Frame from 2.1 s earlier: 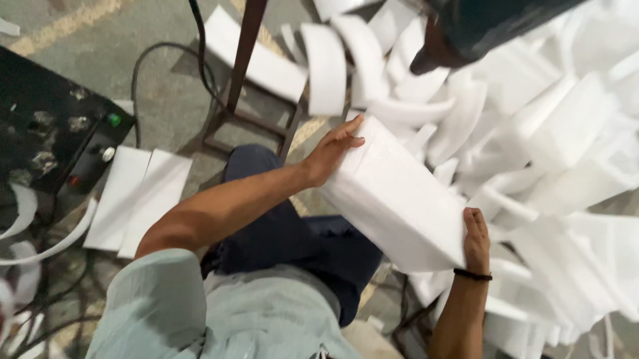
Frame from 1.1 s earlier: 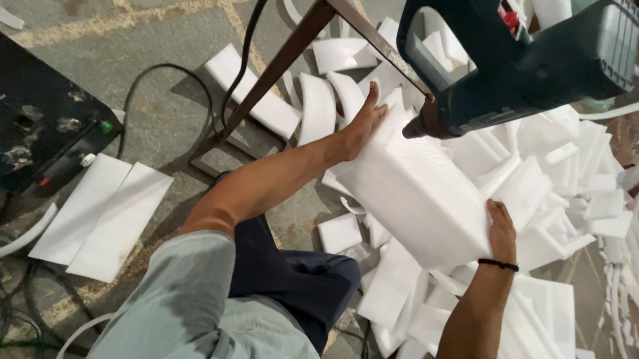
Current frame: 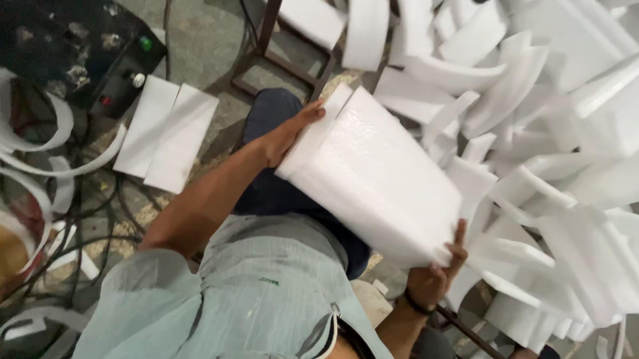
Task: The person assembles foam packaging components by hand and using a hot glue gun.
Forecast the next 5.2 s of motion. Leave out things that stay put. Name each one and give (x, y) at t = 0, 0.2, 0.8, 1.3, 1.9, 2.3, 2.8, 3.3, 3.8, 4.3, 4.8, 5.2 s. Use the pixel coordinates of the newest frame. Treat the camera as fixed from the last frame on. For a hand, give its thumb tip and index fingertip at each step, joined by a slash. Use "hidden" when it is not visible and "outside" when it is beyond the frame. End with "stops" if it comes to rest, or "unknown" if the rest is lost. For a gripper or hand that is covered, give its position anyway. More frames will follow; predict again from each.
long white folded foam assembly: (374, 177) (355, 190) (354, 199) (365, 207) (387, 184) (434, 109) (447, 97) (440, 176) (413, 219) (308, 191) (313, 203) (308, 201)
left hand: (320, 113)/(318, 105) (315, 157)/(315, 111) (326, 195)/(324, 135) (339, 196)/(339, 142) (380, 132)/(382, 100) outside/(444, 9) outside (395, 130)/(396, 91) (377, 156)/(401, 128) (367, 185)/(347, 151) (369, 208)/(393, 182) (364, 219)/(394, 197)
right hand: (433, 266)/(437, 256) (409, 258)/(435, 236) (370, 193)/(395, 165) (365, 169)/(373, 181) (406, 128)/(399, 153) (466, 37)/(459, 63) (466, 19)/outside (409, 115)/(427, 136) (487, 201)/(465, 197) (464, 186)/(425, 162) (415, 214)/(405, 182) (409, 220)/(399, 193)

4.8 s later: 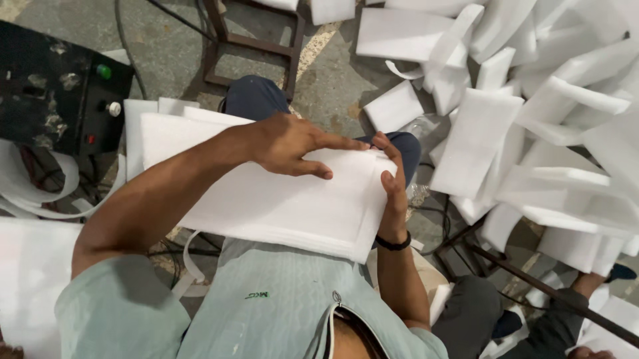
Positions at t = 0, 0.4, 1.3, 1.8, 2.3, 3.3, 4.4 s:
long white folded foam assembly: (270, 189) (262, 189) (262, 185) (255, 104) (265, 16) (262, 131) (293, 104)
left hand: (331, 181)/(358, 144) (324, 196)/(359, 162) (335, 181)/(363, 154) (314, 49)/(332, 25) outside (317, 89)/(327, 67) (202, 80)/(206, 82)
right hand: (383, 177)/(376, 139) (379, 184)/(371, 154) (388, 162)/(386, 127) (377, 4)/outside outside (349, 139)/(358, 74) (423, 133)/(381, 113)

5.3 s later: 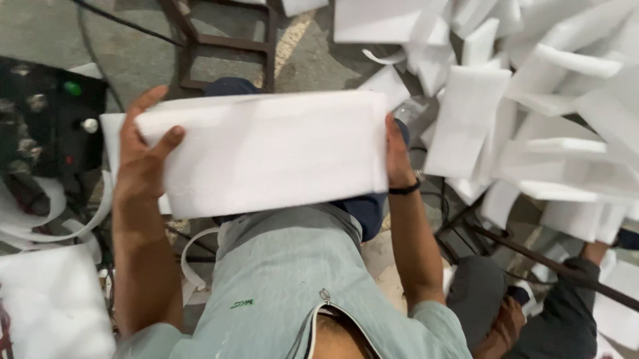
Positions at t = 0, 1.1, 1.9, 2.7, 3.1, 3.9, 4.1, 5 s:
long white folded foam assembly: (270, 152) (244, 119) (320, 74) (309, 97) (287, 97) (265, 47) (270, 85) (396, 184)
small square white foam piece: (386, 86) (387, 91) (444, 100) (362, 83) (326, 117) (356, 114) (343, 134) (300, 180)
left hand: (188, 131)/(166, 95) (250, 191)/(242, 145) (338, 140)/(359, 132) (343, 166)/(351, 143) (313, 172)/(388, 122) (342, 175)/(364, 36) (334, 208)/(342, 54) (316, 223)/(314, 129)
right hand: (388, 117)/(370, 97) (374, 109)/(370, 76) (445, 132)/(470, 121) (387, 91)/(401, 83) (368, 130)/(374, 102) (353, 156)/(418, 64) (349, 187)/(385, 83) (321, 215)/(326, 136)

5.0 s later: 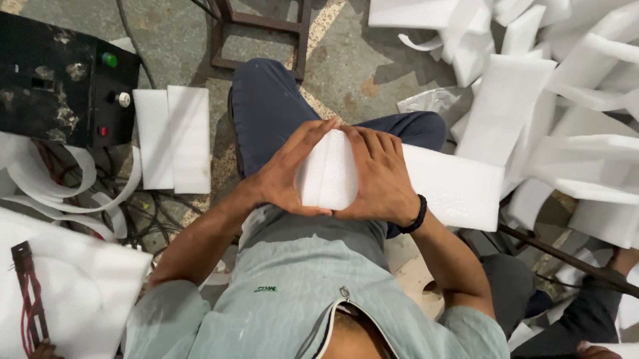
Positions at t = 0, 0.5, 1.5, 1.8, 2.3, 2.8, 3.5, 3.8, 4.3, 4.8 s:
long white folded foam assembly: (414, 182) (416, 187) (408, 185) (399, 158) (408, 132) (416, 106) (430, 85) (413, 80) (408, 95) (428, 187)
small square white foam piece: (315, 170) (315, 171) (311, 179) (298, 163) (302, 180) (304, 171) (327, 167) (328, 165) (329, 171) (346, 180)
left hand: (327, 215)/(332, 118) (327, 216)/(333, 124) (322, 212)/(342, 150) (325, 176)/(328, 131) (304, 124)/(309, 116) (297, 112)/(304, 108) (307, 107)/(330, 110) (301, 111)/(320, 112) (301, 123)/(327, 126) (352, 248)/(345, 124)
right hand: (333, 207)/(344, 126) (328, 207)/(345, 129) (335, 213)/(347, 121) (355, 221)/(379, 140) (382, 173)/(365, 163) (370, 197)/(385, 208) (371, 188)/(370, 188) (345, 196)/(347, 205) (347, 191)/(340, 196) (352, 240)/(364, 176)

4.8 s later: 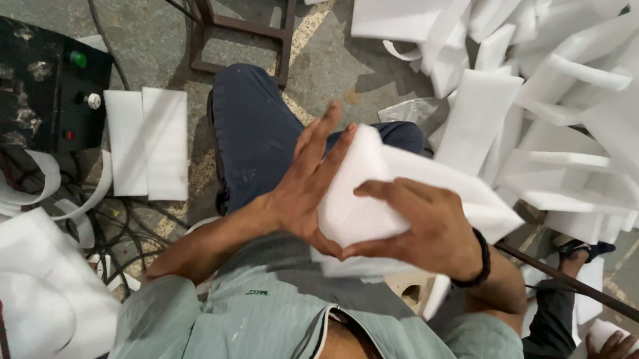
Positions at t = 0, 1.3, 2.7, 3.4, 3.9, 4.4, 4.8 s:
long white folded foam assembly: (424, 199) (373, 188) (382, 192) (389, 197) (388, 192) (411, 80) outside
small square white foam piece: (344, 189) (305, 166) (317, 168) (318, 182) (319, 179) (336, 68) outside
left hand: (346, 257)/(346, 135) (324, 191)/(308, 117) (342, 171)/(332, 122) (340, 188)/(328, 135) (333, 172)/(329, 127) (289, 38)/(345, 5) outside
right hand: (349, 250)/(363, 186) (356, 132)/(361, 119) (369, 162)/(402, 165) (359, 167)/(377, 159) (364, 156)/(375, 151) (398, 25)/(400, 42) outside

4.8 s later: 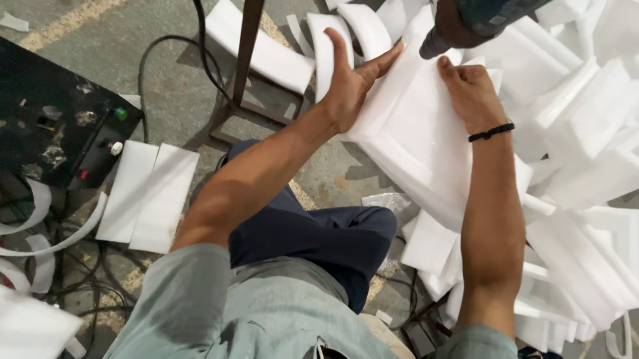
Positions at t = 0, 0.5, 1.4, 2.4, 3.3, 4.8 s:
long white folded foam assembly: (434, 135) (442, 173) (381, 217) (271, 256) (256, 257) (268, 218)
small square white foam piece: (384, 85) (367, 124) (349, 250) (375, 269) (355, 269) (371, 216)
left hand: (328, 38)/(404, 47) (385, 114)/(384, 74) (322, 251)/(337, 167) (323, 253)/(346, 205) (325, 261)/(355, 222) (336, 195)/(347, 175)
right hand: (442, 60)/(449, 97) (418, 98)/(435, 124) (437, 223)/(405, 209) (370, 249)/(367, 206) (361, 243)/(360, 209) (385, 180)/(366, 152)

